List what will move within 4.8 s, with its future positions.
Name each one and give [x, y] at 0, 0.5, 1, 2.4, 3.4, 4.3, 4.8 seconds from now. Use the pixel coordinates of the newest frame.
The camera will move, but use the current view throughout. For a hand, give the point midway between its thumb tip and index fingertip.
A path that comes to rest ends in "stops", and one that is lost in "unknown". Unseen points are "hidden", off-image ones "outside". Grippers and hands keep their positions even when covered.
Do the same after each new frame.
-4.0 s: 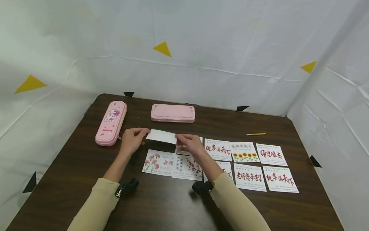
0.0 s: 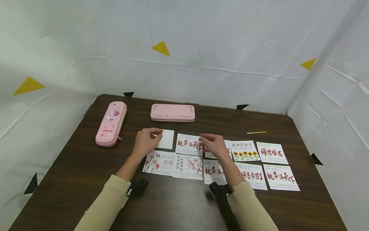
left hand: [165, 132] [177, 137] [179, 138] [178, 137] stops

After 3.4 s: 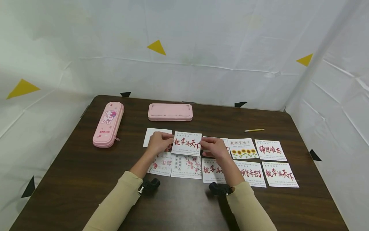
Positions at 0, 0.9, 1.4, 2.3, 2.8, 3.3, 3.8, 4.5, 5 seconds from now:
right hand: [201, 139] [201, 138] [202, 136] [200, 137] [199, 141] [199, 141] [198, 141] [199, 140] [216, 137]

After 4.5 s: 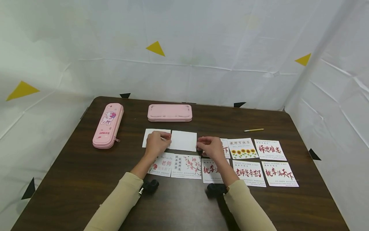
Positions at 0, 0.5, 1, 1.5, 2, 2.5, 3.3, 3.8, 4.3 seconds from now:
left hand: [173, 136] [182, 137] [198, 143] [204, 145] [203, 144] [202, 144] [203, 142] [203, 142] [203, 137]
right hand: [199, 140] [215, 138] [230, 144] [231, 144] [230, 145] [228, 145] [228, 144] [228, 143] [228, 138]

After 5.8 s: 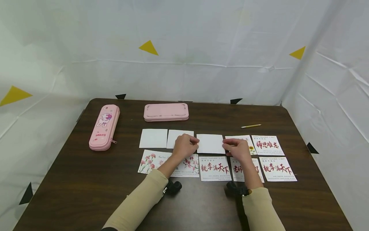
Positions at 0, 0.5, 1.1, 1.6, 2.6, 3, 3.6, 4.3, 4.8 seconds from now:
left hand: [199, 141] [199, 141] [199, 141] [200, 140] [226, 144] [229, 144] [227, 140] [227, 141] [229, 138]
right hand: [223, 142] [223, 142] [224, 141] [225, 141] [250, 141] [250, 141] [251, 139] [252, 137] [256, 132]

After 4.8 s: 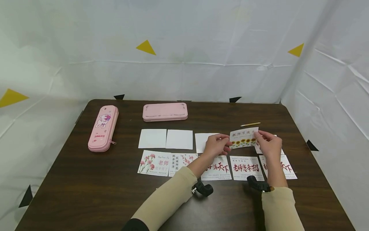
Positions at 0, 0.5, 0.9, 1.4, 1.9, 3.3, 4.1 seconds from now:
sunflower greeting card: [244, 138] [243, 137] [240, 139] [240, 142] stops
right hand: [255, 131] [256, 131] [253, 135] [253, 138] [252, 139] [253, 141] [264, 141]

